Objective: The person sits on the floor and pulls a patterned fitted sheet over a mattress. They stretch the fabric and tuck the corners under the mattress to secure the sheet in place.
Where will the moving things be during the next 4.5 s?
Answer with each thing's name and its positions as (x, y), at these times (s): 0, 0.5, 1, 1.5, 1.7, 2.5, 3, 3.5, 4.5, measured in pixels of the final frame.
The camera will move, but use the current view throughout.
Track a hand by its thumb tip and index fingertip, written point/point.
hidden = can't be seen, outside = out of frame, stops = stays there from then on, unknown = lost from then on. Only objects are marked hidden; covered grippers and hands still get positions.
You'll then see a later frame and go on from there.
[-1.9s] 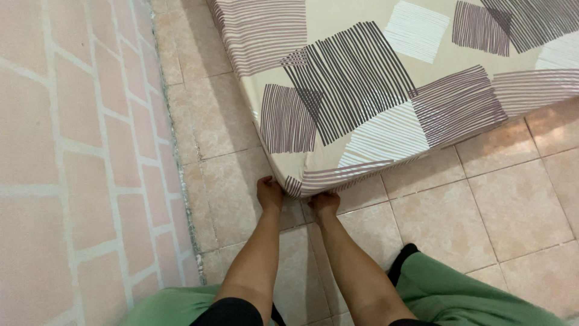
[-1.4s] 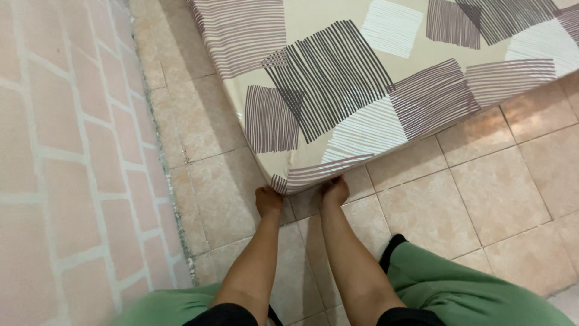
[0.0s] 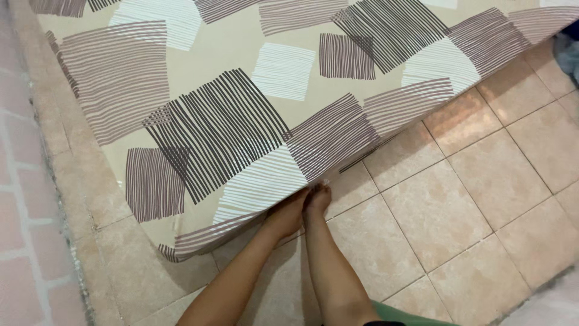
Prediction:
beige patterned fitted sheet covering mattress: (258, 109) (261, 94) (256, 84) (268, 87) (266, 90) (279, 66) (267, 59) (288, 61) (321, 58)
left hand: (302, 208)/(313, 184) (316, 193)/(325, 180) (330, 179)/(340, 164) (344, 177)/(345, 176) (342, 179)/(345, 174) (372, 166)/(377, 155) (384, 175)/(375, 176) (381, 169)/(383, 161) (390, 152)/(387, 142)
right hand: (327, 183)/(319, 182) (358, 160)/(347, 150) (372, 151)/(362, 146) (365, 153)/(358, 159) (371, 153)/(360, 151) (394, 139)/(378, 151) (402, 157)/(392, 167) (400, 140)/(385, 138) (426, 109)/(423, 119)

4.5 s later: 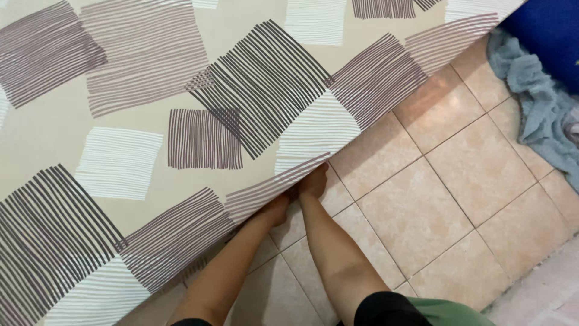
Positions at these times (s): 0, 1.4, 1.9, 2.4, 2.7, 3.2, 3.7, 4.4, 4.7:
beige patterned fitted sheet covering mattress: (181, 122) (225, 92) (227, 90) (220, 91) (209, 72) (222, 63) (238, 93) (233, 119) (231, 118)
left hand: (283, 209)/(282, 196) (328, 181)/(325, 175) (324, 180)/(321, 176) (321, 182)/(319, 179) (312, 189)/(313, 187) (335, 174)/(339, 165) (331, 164)/(327, 163) unknown
right hand: (312, 160)/(317, 165) (373, 127)/(367, 136) (363, 131)/(361, 141) (366, 140)/(365, 146) (359, 152)/(363, 151) (349, 160)/(347, 157) (378, 123)/(366, 117) (356, 137)/(353, 144) (382, 121)/(370, 123)

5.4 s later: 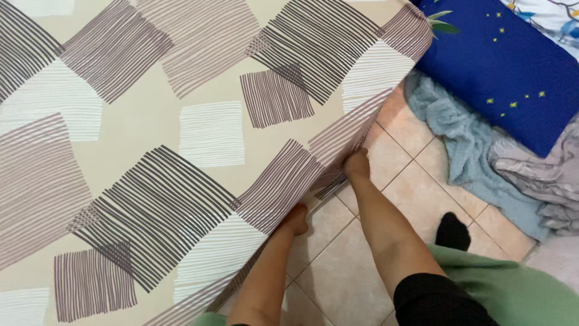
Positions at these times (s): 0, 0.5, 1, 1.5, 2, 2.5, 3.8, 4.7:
beige patterned fitted sheet covering mattress: (176, 136) (179, 142) (200, 133) (189, 135) (187, 125) (190, 118) (195, 92) (168, 96)
right hand: (355, 153)/(359, 153) (348, 142)/(344, 146) (332, 134)/(326, 137) (344, 129)/(333, 135) (345, 133)/(343, 140) (355, 126)/(346, 123) (372, 95)/(372, 91) (371, 41)/(377, 52)

